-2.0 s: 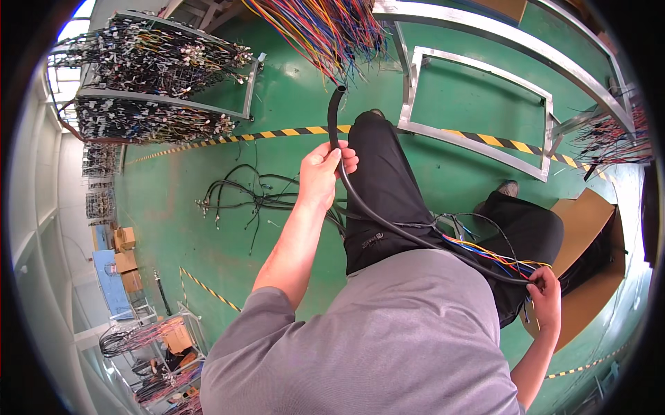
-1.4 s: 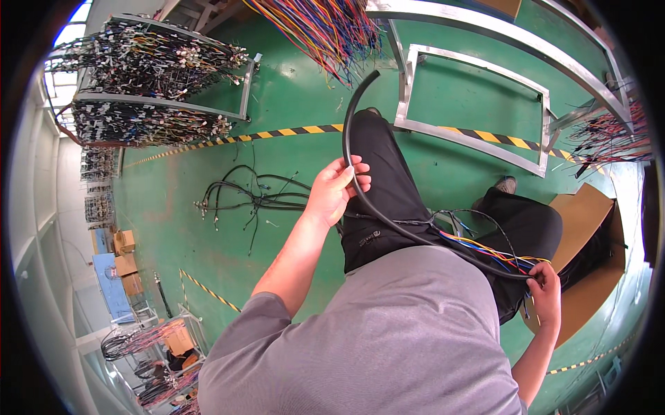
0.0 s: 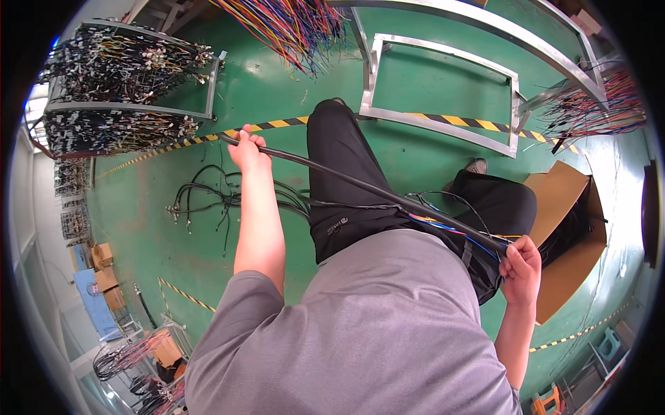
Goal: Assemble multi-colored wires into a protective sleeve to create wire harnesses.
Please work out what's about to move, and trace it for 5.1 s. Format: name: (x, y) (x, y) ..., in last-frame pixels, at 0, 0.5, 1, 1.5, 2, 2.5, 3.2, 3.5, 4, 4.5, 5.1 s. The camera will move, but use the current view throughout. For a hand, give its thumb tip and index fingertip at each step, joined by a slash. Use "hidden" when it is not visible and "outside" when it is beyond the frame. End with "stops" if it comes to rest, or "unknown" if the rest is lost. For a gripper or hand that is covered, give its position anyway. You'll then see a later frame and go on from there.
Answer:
black protective sleeve: (366, 187) (369, 202) (360, 201) (367, 177) (356, 174) (371, 171) (385, 181) (382, 182) (380, 187) (380, 188) (412, 224)
thin copper-colored rod: hidden hidden hidden (522, 299) hidden hidden hidden hidden (502, 241) (499, 242) (514, 274)
left hand: (239, 131)/(240, 131) (221, 140)/(232, 137) (209, 134)/(213, 133) (226, 126)/(235, 121) (210, 126)/(207, 127) (257, 111)/(243, 110) (468, 225)/(483, 214) (456, 217)/(470, 207) (457, 224)/(466, 211) (454, 231)/(466, 219) (446, 338)/(458, 326)
right hand: (513, 244)/(515, 253) (508, 259)/(512, 266) (486, 274)/(493, 278) (476, 266)/(478, 260) (482, 251)/(485, 269) (483, 259)/(484, 263) (512, 250)/(512, 241) (521, 238)/(520, 237) (502, 243)/(505, 241) (499, 246)/(504, 247) (469, 351)/(476, 350)

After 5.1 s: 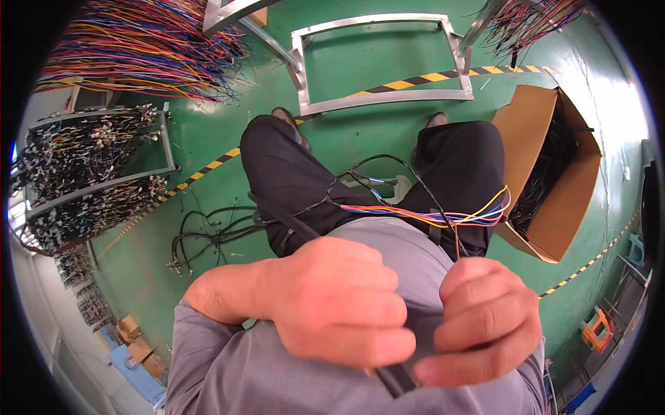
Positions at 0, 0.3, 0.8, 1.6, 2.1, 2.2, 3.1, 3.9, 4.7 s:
black protective sleeve: (302, 229) (301, 230) (288, 227) (285, 205) (289, 199) (286, 199) (386, 219) (387, 223) (392, 214)
thin copper-colored rod: (457, 247) (440, 260) (429, 272) (447, 240) (420, 226) (419, 225) (408, 224) (397, 230) hidden
left hand: (387, 342)/(396, 328) (391, 374)/(397, 373) (380, 395)/(380, 389) (381, 319)/(387, 309) (384, 231)/(398, 207) (379, 228)/(391, 205) (383, 229)/(390, 209) (380, 236)/(389, 216) (385, 228)/(390, 210)
right hand: (416, 355)/(418, 356) (424, 407)/(415, 395) (407, 413)/(414, 413) (433, 331)/(429, 341) (422, 238)/(427, 210) (431, 227)/(437, 204) (422, 228)/(421, 225) (404, 236)/(409, 235) (418, 222)/(421, 219)

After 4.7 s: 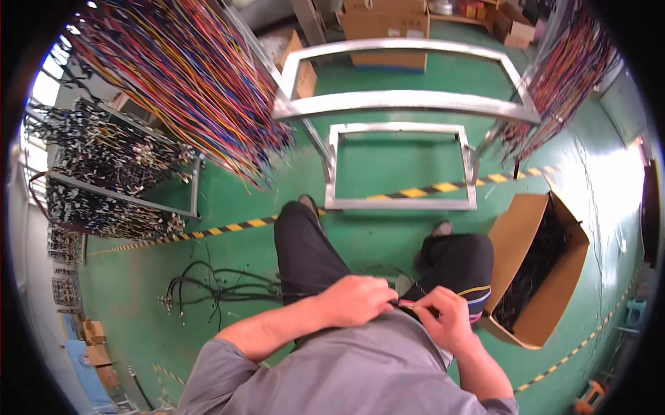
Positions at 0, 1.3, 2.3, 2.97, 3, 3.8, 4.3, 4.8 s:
black protective sleeve: (395, 303) (394, 297) (318, 246) (330, 281) (327, 283) (345, 255) (346, 255) (355, 250)
thin copper-colored rod: hidden hidden hidden hidden hidden (374, 250) (446, 223) (508, 195)
left hand: (388, 313)/(393, 300) (394, 308)/(410, 273) (218, 229)/(218, 222) (295, 246)/(298, 235) (297, 248)/(300, 237) (332, 266)/(336, 256) stops
right hand: (414, 310)/(417, 308) (408, 303)/(408, 292) (497, 275)/(494, 279) (463, 266)/(462, 253) (449, 263)/(448, 248) (392, 236)/(393, 238) (379, 262)/(376, 224) (578, 170)/(560, 156)

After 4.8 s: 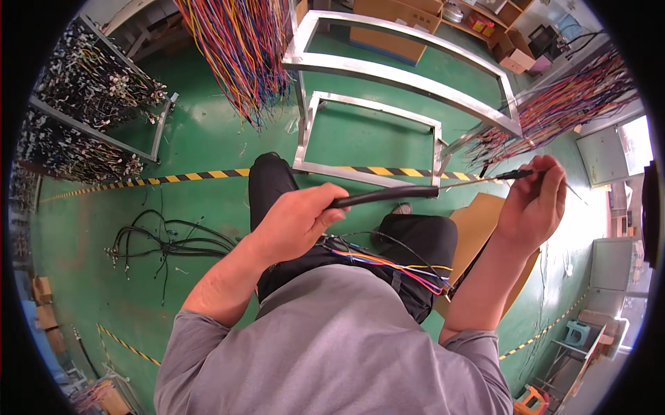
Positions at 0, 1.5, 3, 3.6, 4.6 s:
black protective sleeve: (359, 199) (345, 175) (313, 199) (339, 178) (339, 208)
multi-colored wire harness: (364, 257) (364, 257) (369, 265) (340, 259) (371, 265)
left hand: (338, 209)/(341, 202) (252, 109)/(278, 113) (234, 202)/(233, 215) (323, 182)/(328, 181) (349, 244)/(365, 228)
right hand: (557, 172)/(545, 159) (449, 142)/(438, 107) (450, 251)/(448, 245) (354, 250)/(345, 242) (421, 279)/(421, 274)

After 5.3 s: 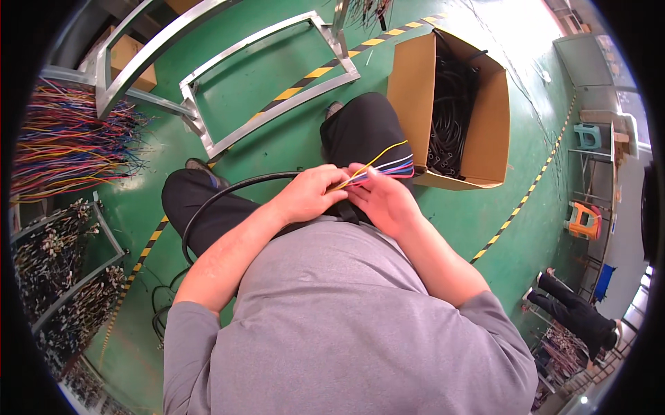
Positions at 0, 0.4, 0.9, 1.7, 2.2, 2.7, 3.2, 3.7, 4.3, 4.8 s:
multi-colored wire harness: (348, 182) (355, 186) (366, 188) (334, 188) (347, 185) (320, 192) (327, 190) (330, 187) (323, 192) (330, 191)
left hand: (343, 193)/(345, 185) (332, 197)/(333, 194) (329, 205)/(331, 189) (326, 197)/(333, 188) (337, 139)/(357, 125) (282, 123)/(299, 125) (270, 123)/(277, 123) (269, 128)/(280, 127) (275, 114)/(284, 105) (332, 146)/(330, 111)
right hand: (374, 167)/(358, 171) (482, 143)/(479, 144) (589, 159)/(587, 157) unknown

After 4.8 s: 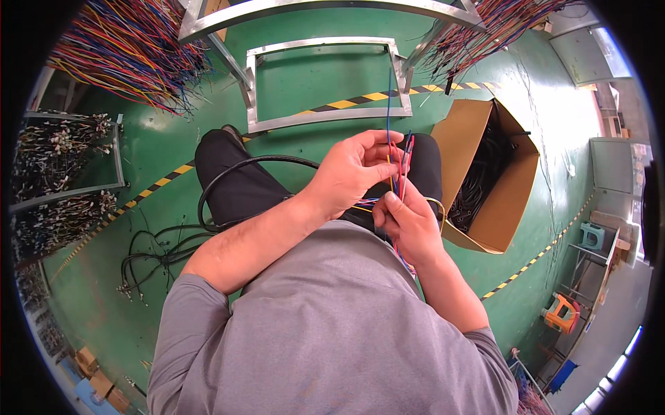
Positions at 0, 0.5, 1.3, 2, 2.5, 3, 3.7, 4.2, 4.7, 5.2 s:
black protective sleeve: (234, 167) (234, 167) (234, 167) (234, 167) (234, 167) (234, 167) (234, 167) (234, 167) (240, 162) (329, 158)
multi-colored wire harness: (366, 205) (364, 203) (363, 205) (380, 204) (391, 202) (380, 211) (361, 205) (363, 204) (352, 204) (355, 189)
left hand: (397, 167)/(403, 138) (387, 160)/(388, 148) (379, 155)/(383, 151) (361, 135)/(371, 151) (392, 182)/(389, 183) (375, 143)/(383, 157) (363, 139)/(384, 150) (376, 171)/(389, 159) (339, 196)/(348, 188) (344, 170)/(348, 163)
right hand: (389, 190)/(377, 179) (402, 182)/(388, 185) (388, 186)/(381, 185) (435, 157)/(424, 156) (394, 152)/(386, 155) (373, 175)/(362, 179) (382, 186)/(368, 200) (396, 186)/(383, 204) (405, 181)/(392, 196) (402, 184)/(385, 200)

